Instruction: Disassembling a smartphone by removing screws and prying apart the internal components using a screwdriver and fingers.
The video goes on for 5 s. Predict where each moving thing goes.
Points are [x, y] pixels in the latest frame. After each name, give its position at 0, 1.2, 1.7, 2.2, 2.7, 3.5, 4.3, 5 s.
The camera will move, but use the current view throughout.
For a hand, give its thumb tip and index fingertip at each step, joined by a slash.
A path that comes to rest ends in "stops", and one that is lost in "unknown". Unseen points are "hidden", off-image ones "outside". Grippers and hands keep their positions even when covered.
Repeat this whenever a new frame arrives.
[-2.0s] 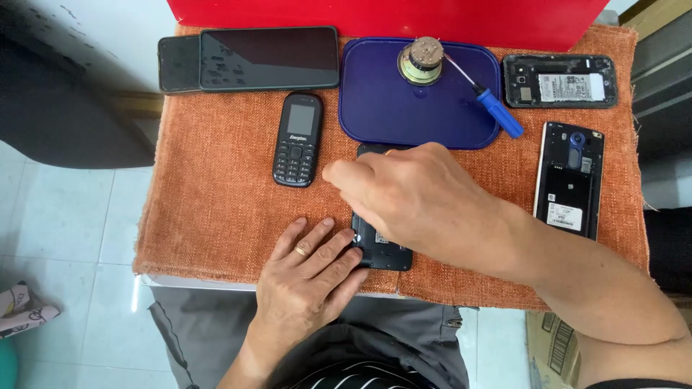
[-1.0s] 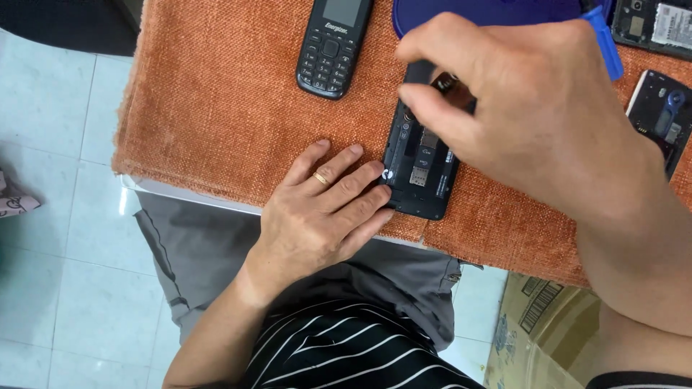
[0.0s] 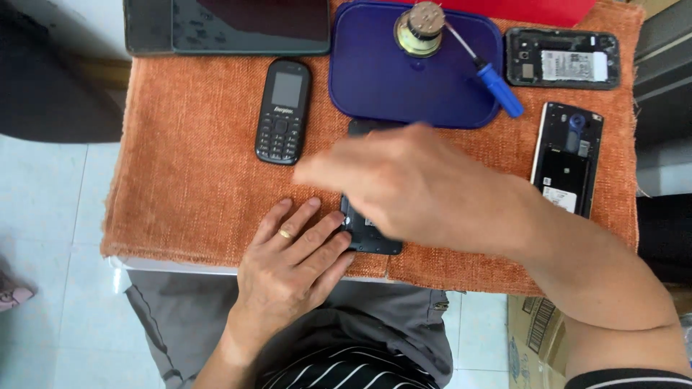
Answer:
right hand: [359, 171]/[307, 176] [355, 159]/[339, 168] [344, 165]/[337, 179] [332, 192]/[325, 197] [358, 160]/[353, 170] [350, 161]/[304, 157] [330, 148]/[337, 159] [341, 150]/[334, 154]

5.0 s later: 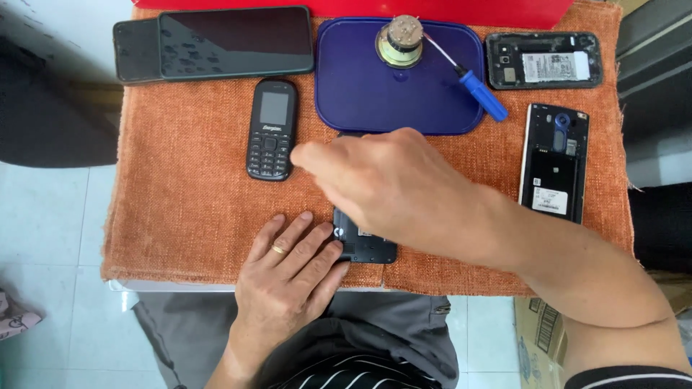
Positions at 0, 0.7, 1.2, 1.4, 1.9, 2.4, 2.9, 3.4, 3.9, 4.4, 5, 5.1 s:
black precision screwdriver: hidden [336, 176] [345, 162] [345, 162] [344, 164] [348, 158] [345, 161] [347, 143] [336, 145] [335, 151] [355, 138] hidden
tiny screw: hidden hidden hidden hidden hidden hidden hidden [299, 204] [285, 213] [284, 217] hidden hidden
left hand: [351, 260]/[339, 248] [344, 258]/[333, 245] [346, 260]/[334, 245] [345, 260]/[334, 246] [344, 259]/[333, 246] [347, 258]/[334, 245] [345, 258]/[334, 245] [303, 222]/[298, 210] [279, 229]/[278, 213] [279, 230]/[281, 217] [275, 227]/[284, 226] [267, 227]/[274, 220]
right hand: [324, 166]/[317, 170] [343, 172]/[282, 163] [332, 153]/[297, 147] [326, 165]/[297, 146] [352, 160]/[295, 152] [340, 150]/[299, 145] [351, 159]/[294, 148] [342, 146]/[316, 105] [338, 138]/[319, 82] [334, 142]/[314, 90] [347, 148]/[317, 95] [340, 242]/[318, 237]

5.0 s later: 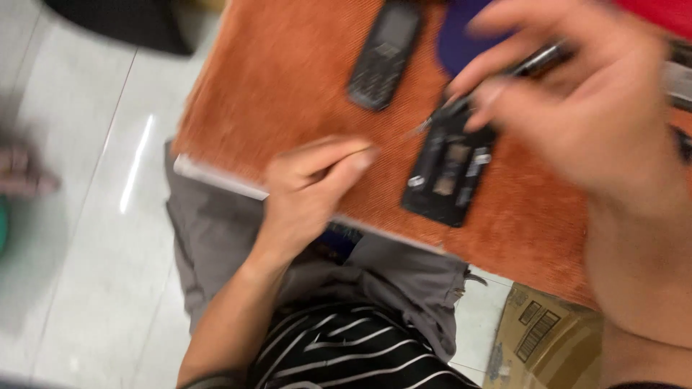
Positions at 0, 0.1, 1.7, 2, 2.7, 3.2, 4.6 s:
black precision screwdriver: [500, 83] hidden hidden hidden [590, 119] [549, 127] [545, 133]
left hand: [370, 155]/[376, 158] [357, 154]/[365, 149] outside [496, 2]/[489, 8] [445, 215]/[446, 178] [444, 215]/[439, 180] [445, 212]/[437, 184]
right hand: [483, 93]/[481, 22] [458, 184]/[441, 171] [373, 283]/[347, 286] [374, 285]/[349, 279] [618, 45]/[625, 111] [546, 87]/[568, 75] [549, 93]/[566, 88]

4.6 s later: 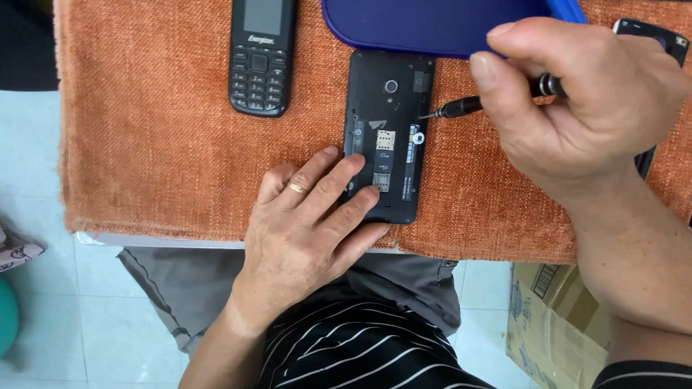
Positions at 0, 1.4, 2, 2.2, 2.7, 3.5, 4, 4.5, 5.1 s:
black precision screwdriver: [487, 102] [453, 99] [458, 102] [458, 100] [462, 104] [462, 104] [471, 93] stops
left hand: [392, 222]/[373, 195] [391, 226]/[383, 199] [393, 229]/[384, 201] [394, 230]/[383, 202] stops
right hand: [479, 50]/[501, 35] [446, 69]/[410, 64] [447, 88]/[417, 52] [448, 91]/[424, 58] [447, 91]/[430, 67] [455, 86]/[439, 70] [453, 80]/[437, 44] [444, 71]/[426, 53] [453, 79]/[437, 53]

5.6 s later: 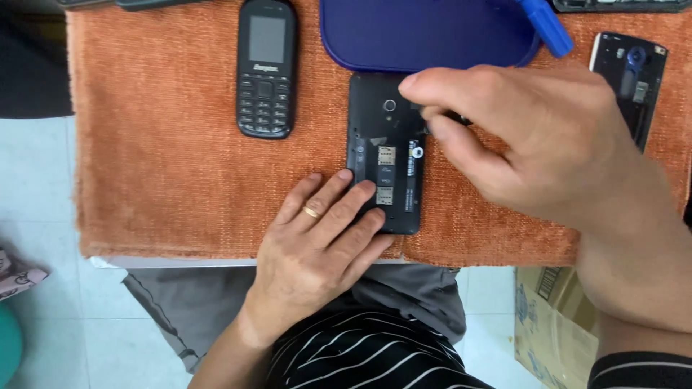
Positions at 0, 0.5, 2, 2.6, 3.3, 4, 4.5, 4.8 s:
right hand: [438, 104]/[417, 84] [459, 98]/[421, 85] [447, 105]/[422, 75] [445, 91]/[419, 93] [460, 105]/[417, 99] [461, 97]/[422, 79] [446, 106]/[405, 105] [447, 109]/[410, 98]

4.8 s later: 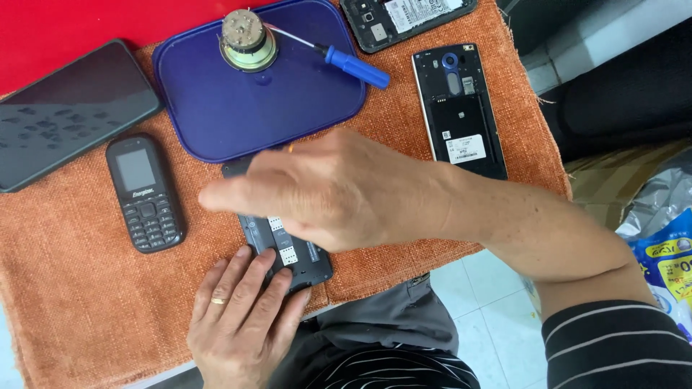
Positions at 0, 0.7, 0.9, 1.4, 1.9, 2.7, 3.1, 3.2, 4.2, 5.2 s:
black precision screwdriver: hidden hidden [276, 200] [288, 181] [277, 194] [294, 169] [298, 171] [298, 171] [296, 174] [288, 180]
right hand: [279, 173]/[214, 192] [273, 172]/[231, 194] [282, 170]/[232, 192] [273, 169]/[246, 168] [280, 174]/[239, 180] [279, 149]/[251, 154] [266, 174]/[249, 154] [265, 164]/[241, 153] [278, 166]/[251, 150] [277, 166]/[245, 167]

